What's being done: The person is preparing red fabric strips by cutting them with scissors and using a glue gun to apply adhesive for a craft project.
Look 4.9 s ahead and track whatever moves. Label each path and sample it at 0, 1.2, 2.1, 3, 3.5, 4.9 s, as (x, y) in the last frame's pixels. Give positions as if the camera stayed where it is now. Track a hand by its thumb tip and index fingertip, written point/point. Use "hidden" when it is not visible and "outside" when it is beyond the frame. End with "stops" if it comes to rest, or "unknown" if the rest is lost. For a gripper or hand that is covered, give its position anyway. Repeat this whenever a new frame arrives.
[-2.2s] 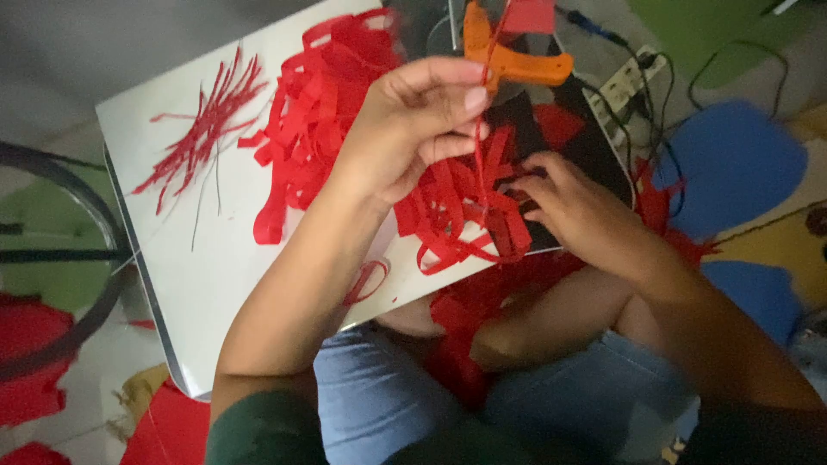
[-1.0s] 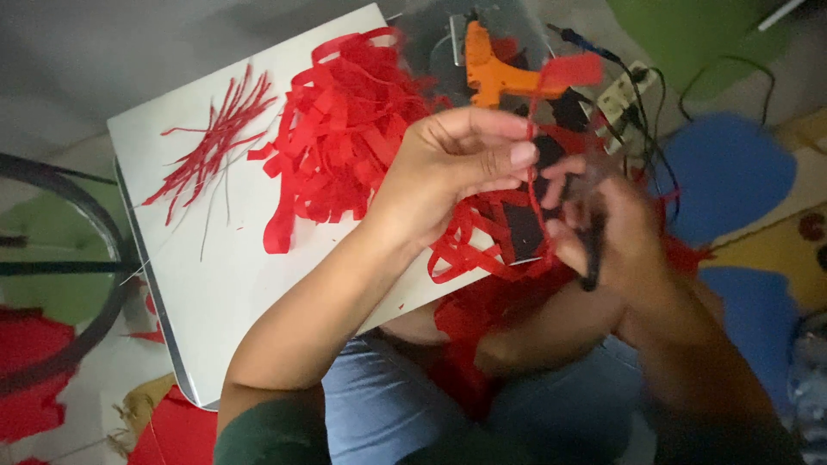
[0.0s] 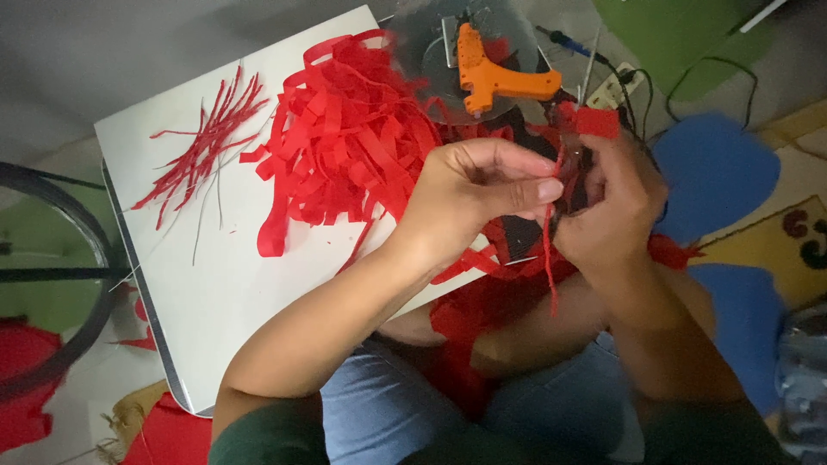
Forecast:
metal scissors with dark handles: (569, 158) (535, 189) (521, 180) stops
red fabric-wrapped wire: (549, 200) (510, 154) (534, 143) (527, 145) (524, 155) (492, 145)
left hand: (554, 193)/(550, 174) (511, 156)/(522, 116) (525, 147)/(532, 141) (510, 154)/(518, 153) (520, 166)/(523, 157) (505, 157)/(496, 129)
right hand: (532, 182)/(573, 146) (548, 233)/(553, 174) (570, 115)/(547, 126) (604, 140)/(557, 142) (591, 112)/(571, 133) (629, 147)/(595, 170)

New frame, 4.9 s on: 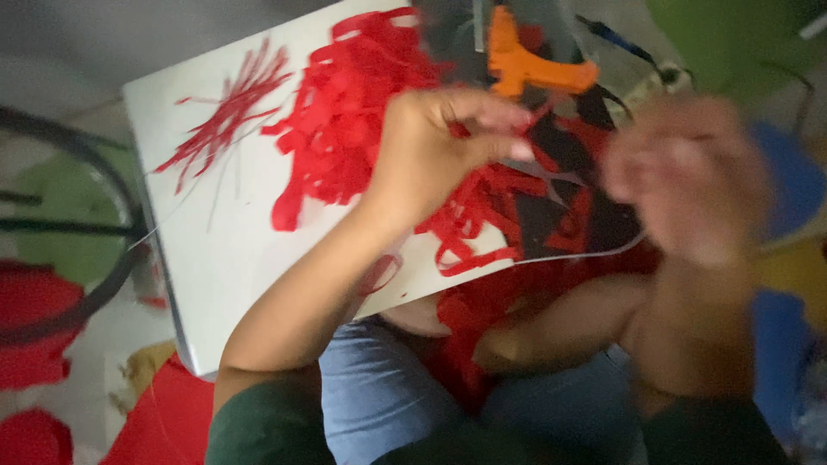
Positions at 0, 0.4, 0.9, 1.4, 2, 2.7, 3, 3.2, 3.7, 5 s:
red fabric-wrapped wire: (517, 136) (215, 94) hidden hidden hidden hidden hidden hidden hidden hidden
thin bare wire: (243, 163) (243, 163) (243, 163) (243, 163) (243, 163) (232, 158) (228, 156) (226, 155) (174, 205) (661, 156)
left hand: (530, 150)/(523, 119) (220, 93)/(210, 76) (454, 165)/(455, 162) (547, 212)/(562, 197) (521, 230)/(557, 199) (250, 126)/(239, 112) (237, 160)/(226, 161) (230, 168)/(233, 167) (189, 177)/(187, 186) (529, 231)/(562, 203)
right hand: (666, 149)/(626, 172) (737, 133)/(737, 143) (564, 191)/(560, 195) (566, 194)/(581, 176) (571, 198)/(567, 196) (667, 230)/(658, 257) (589, 243)/(592, 189) (569, 224)/(558, 202) (523, 201)/(507, 192) (619, 227)/(613, 220)

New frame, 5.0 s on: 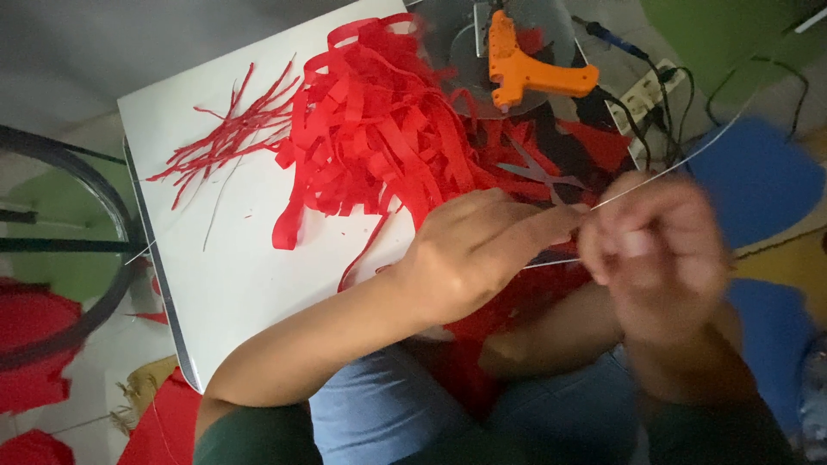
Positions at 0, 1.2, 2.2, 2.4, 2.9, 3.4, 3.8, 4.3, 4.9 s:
thin bare wire: (672, 168) (630, 198) (570, 151) (534, 190) (504, 200) (517, 207) (516, 191) (520, 201) (445, 200)
left hand: (538, 244)/(570, 215) (532, 207)/(546, 206) (523, 208)/(537, 192) (495, 224)/(512, 212) (491, 243)/(513, 195) (480, 248)/(513, 215) (481, 244)/(508, 208) (483, 245)/(505, 206) (430, 190)/(421, 166)
right hand: (629, 239)/(621, 230) (567, 238)/(543, 219) (565, 231)/(609, 254) (545, 247)/(535, 149) (542, 161)/(538, 182) (540, 169)/(535, 181) (517, 188)/(533, 133) (563, 151)/(547, 143) (505, 214)/(504, 193)

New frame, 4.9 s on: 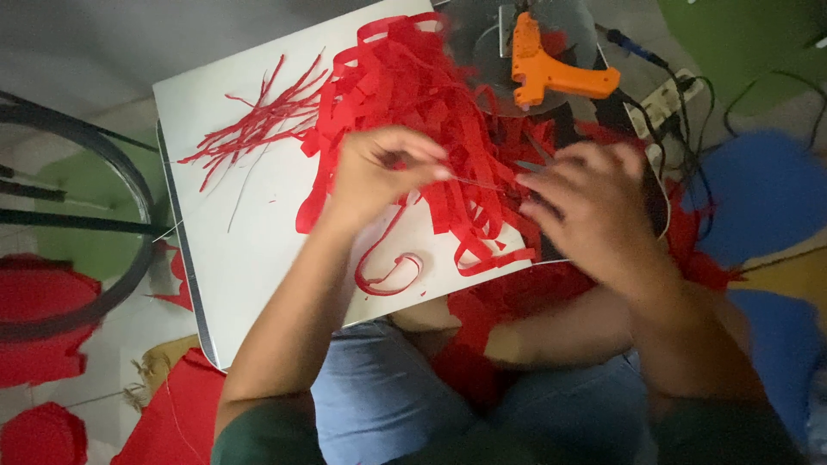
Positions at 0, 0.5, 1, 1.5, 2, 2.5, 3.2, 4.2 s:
thin bare wire: (472, 182) (469, 203) (282, 148) (284, 95) (266, 140) (313, 124) (299, 127) (233, 105)
pile of red fabric strips: (401, 103) (401, 103) (376, 125) (371, 136) (379, 149) (371, 188) (391, 186) (388, 174)
left hand: (452, 178)/(444, 154) (468, 198)/(463, 181) (270, 82)/(275, 79) (295, 80)/(312, 79) (271, 85)/(310, 88) (348, 160)/(344, 149) (338, 161)/(341, 139) (154, 97)/(246, 79)
right hand: (524, 205)/(524, 183) (482, 223)/(468, 226) (396, 196)/(366, 91) (408, 187)/(384, 143) (416, 139)/(412, 135) (417, 217)/(364, 115) (549, 301)/(545, 304) (466, 137)/(450, 105)

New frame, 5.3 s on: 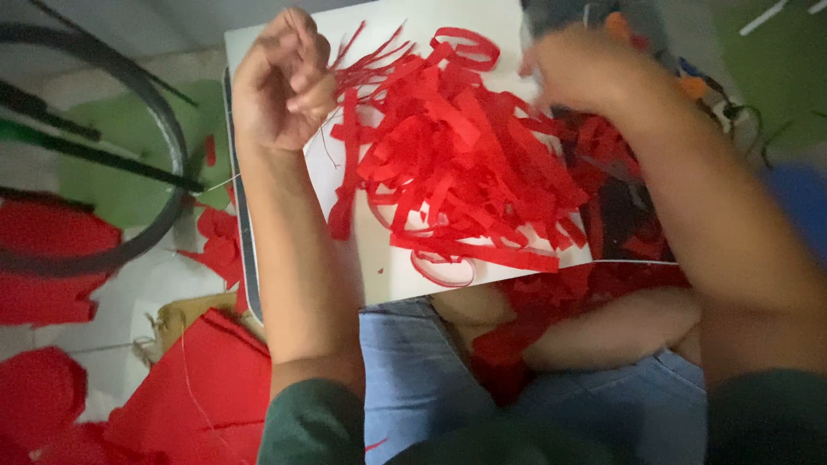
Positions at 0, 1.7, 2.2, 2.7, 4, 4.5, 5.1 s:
thin bare wire: hidden hidden (416, 151) hidden hidden (358, 76) hidden
pile of red fabric strips: (465, 155) (478, 126) (485, 115) stops
long red fabric strip: (474, 252) (474, 252) (452, 241) (497, 148) (568, 109) hidden hidden
looped red fabric strip: hidden hidden hidden hidden hidden (491, 206) (591, 126)
left hand: (299, 42)/(304, 44) (443, 181)/(453, 180) (434, 175)/(440, 169) (444, 182)/(429, 168) (369, 146)/(363, 135) (401, 125)/(388, 106) (521, 186)/(508, 175)
right hand: (538, 114)/(524, 75) (469, 131)/(458, 55) (478, 230)/(484, 223) (541, 135)/(538, 130) (718, 85)/(709, 73) (508, 198)/(522, 192) (591, 122)/(612, 117)

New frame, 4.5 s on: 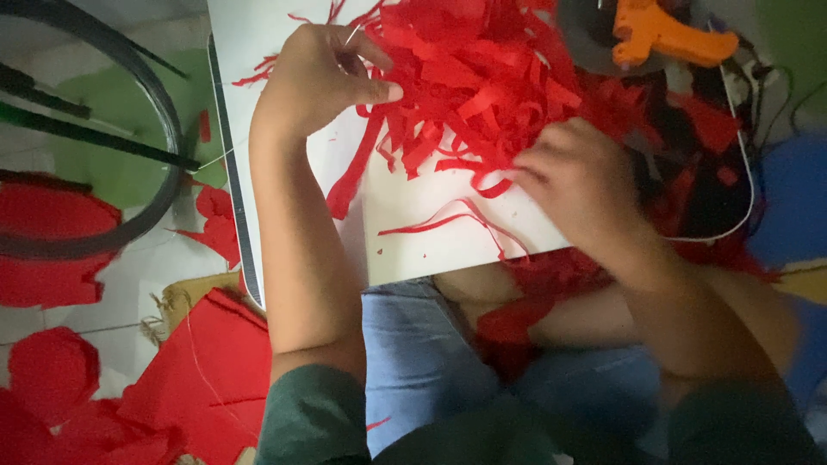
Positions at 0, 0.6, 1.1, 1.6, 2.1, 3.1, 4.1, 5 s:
thin bare wire: (351, 36) hidden hidden hidden (321, 8) (390, 45) (349, 6) hidden
pile of red fabric strips: (478, 78) (478, 78) (478, 78) (478, 78) (461, 76) (440, 139) (449, 114) (449, 114)
looped red fabric strip: (498, 181) (612, 90) (583, 57) (504, 93) hidden hidden hidden hidden
long red fabric strip: hidden hidden hidden hidden hidden hidden (524, 58) (630, 46)
left hand: (400, 93)/(386, 71) (532, 159)/(517, 147) (438, 64)/(429, 76) (364, 26)/(345, 48) (374, 39)/(368, 34) (405, 97)/(405, 63) (388, 13)/outside (574, 22)/outside
right hand: (517, 172)/(531, 165) (612, 86)/(636, 79) (657, 45)/(695, 26) (574, 133)/(588, 100) (475, 118)/(461, 99) (508, 99)/(531, 77) (535, 117)/(527, 62) (647, 5)/outside

